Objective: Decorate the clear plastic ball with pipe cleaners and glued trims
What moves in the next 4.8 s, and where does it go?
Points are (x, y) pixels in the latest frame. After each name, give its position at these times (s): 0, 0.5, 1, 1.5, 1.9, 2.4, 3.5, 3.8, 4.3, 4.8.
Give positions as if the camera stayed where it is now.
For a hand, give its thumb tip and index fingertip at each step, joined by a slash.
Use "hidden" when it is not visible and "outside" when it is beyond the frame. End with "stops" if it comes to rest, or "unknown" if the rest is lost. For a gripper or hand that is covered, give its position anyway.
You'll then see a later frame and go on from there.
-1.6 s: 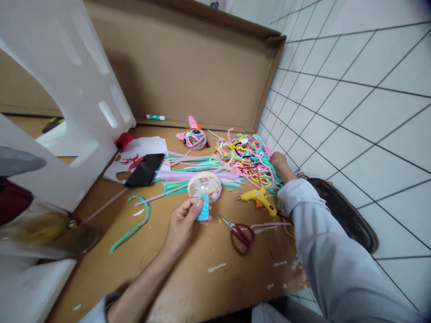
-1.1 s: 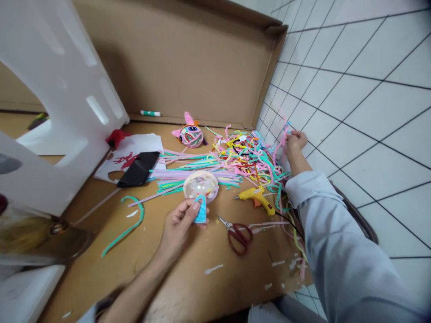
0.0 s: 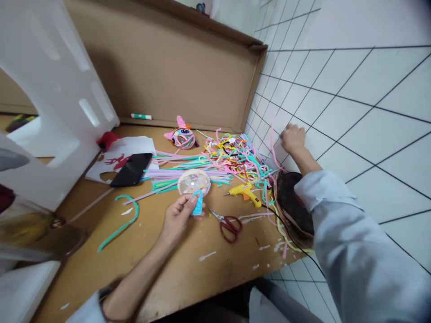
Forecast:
blue woven pipe cleaner piece: (197, 204) (196, 205) (188, 217) (184, 215) (184, 216) (184, 205) (193, 229) stops
blue pipe cleaner: (292, 123) (299, 126) (207, 190) (195, 183) (196, 196) (202, 199) (199, 199) (194, 198) (192, 213) (180, 232)
left hand: (199, 199)/(199, 203) (200, 198)/(199, 203) (197, 199)/(193, 197) (193, 197)/(193, 197) (196, 199)/(194, 198) (195, 201)/(196, 201) (199, 201)/(198, 203) (186, 191)/(181, 193) (180, 185)/(172, 193) (191, 196)/(190, 197)
right hand: (282, 133)/(280, 133) (304, 115)/(294, 117) (207, 194)/(204, 200) (195, 190)/(201, 196) (195, 198)/(198, 207) (199, 200)/(203, 210) (203, 202)/(200, 214) (206, 213)/(202, 218) (208, 226)/(206, 240) (226, 227)/(224, 224)

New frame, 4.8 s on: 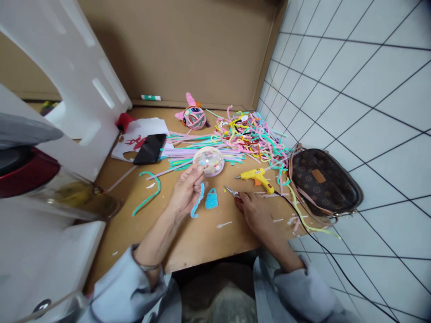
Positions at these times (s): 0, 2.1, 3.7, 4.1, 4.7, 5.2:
blue pipe cleaner: (199, 200) (230, 194) (220, 205) (224, 193) (199, 178) (196, 180)
red-handled scissors: (237, 196) hidden (252, 198) stops
left hand: (208, 168)/(206, 170) (225, 184)/(225, 185) (213, 175)/(214, 178) (200, 166)/(202, 170) (185, 157)/(184, 165) (183, 155)/(177, 166)

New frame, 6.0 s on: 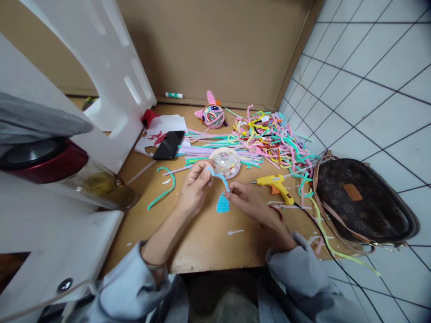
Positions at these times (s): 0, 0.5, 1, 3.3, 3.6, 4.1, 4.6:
blue woven pipe cleaner piece: (223, 205) (223, 205) (223, 205) (218, 182) (220, 181) (222, 186) (221, 185)
blue pipe cleaner: (222, 178) (232, 216) (230, 227) hidden (231, 177) stops
left hand: (213, 170)/(212, 173) (230, 180)/(228, 187) (223, 177)/(223, 187) (226, 177)/(222, 176) (225, 177)/(223, 174) (228, 182)/(227, 181) (228, 181)/(227, 179)
right hand: (225, 193)/(229, 197) (228, 182)/(228, 190) (226, 184)/(226, 187) unknown

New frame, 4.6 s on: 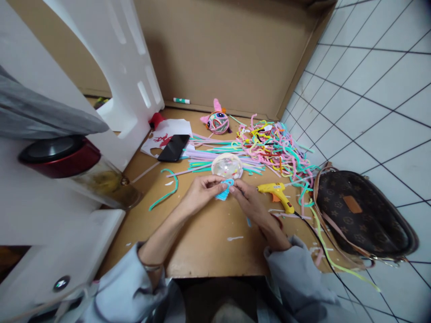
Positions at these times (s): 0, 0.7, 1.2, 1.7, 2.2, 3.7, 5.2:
blue woven pipe cleaner piece: (224, 190) (225, 189) (222, 186) (215, 182) (221, 193) (222, 188) (227, 190)
blue pipe cleaner: (232, 183) (245, 217) (240, 209) (230, 184) (228, 186) (237, 202) (234, 183)
left hand: (231, 186)/(230, 185) (234, 186)/(230, 185) (228, 181)/(226, 184) (221, 175)/(218, 179) (227, 186)/(224, 191) (228, 182)/(225, 187) (232, 184)/(228, 175)

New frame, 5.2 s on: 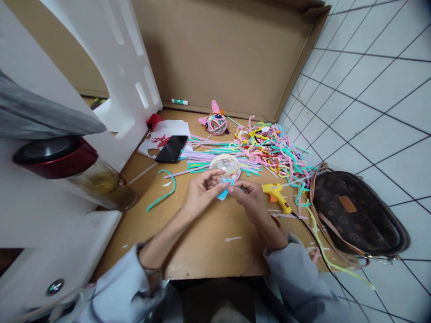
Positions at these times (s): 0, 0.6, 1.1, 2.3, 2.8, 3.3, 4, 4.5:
blue woven pipe cleaner piece: (225, 190) (225, 190) (226, 190) (222, 189) (223, 186) (222, 187) (217, 182) (211, 181)
blue pipe cleaner: (232, 183) (232, 182) (234, 185) (227, 183) (234, 183) (213, 182) (229, 181) (224, 187)
left hand: (230, 184)/(226, 176) (228, 185)/(227, 179) (229, 185)/(230, 180) (225, 182)/(224, 184) (226, 178)/(226, 171) (226, 179)/(223, 186) (230, 183)/(224, 181) (227, 179)/(220, 179)
right hand: (227, 188)/(230, 191) (230, 185)/(228, 184) (230, 185)/(229, 186) (227, 186)/(228, 186) (229, 184)/(232, 190) (227, 187)/(226, 194) (229, 186)/(225, 194) (232, 197)/(226, 198)

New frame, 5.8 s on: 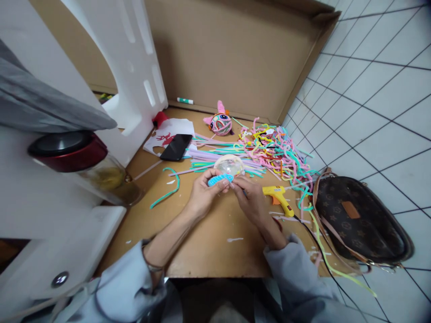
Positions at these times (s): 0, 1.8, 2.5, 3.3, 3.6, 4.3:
blue woven pipe cleaner piece: (219, 180) (225, 184) (229, 187) (226, 183) stops
blue pipe cleaner: (230, 179) (238, 193) (237, 186) (232, 180) stops
left hand: (232, 181)/(221, 179) (227, 178)/(224, 174) (234, 181)/(227, 182) (228, 176)/(227, 178) stops
right hand: (231, 183)/(225, 193) (234, 181)/(231, 192) (232, 185)/(229, 185) (229, 188)/(226, 194) (228, 185)/(228, 194) (227, 185)/(232, 192)

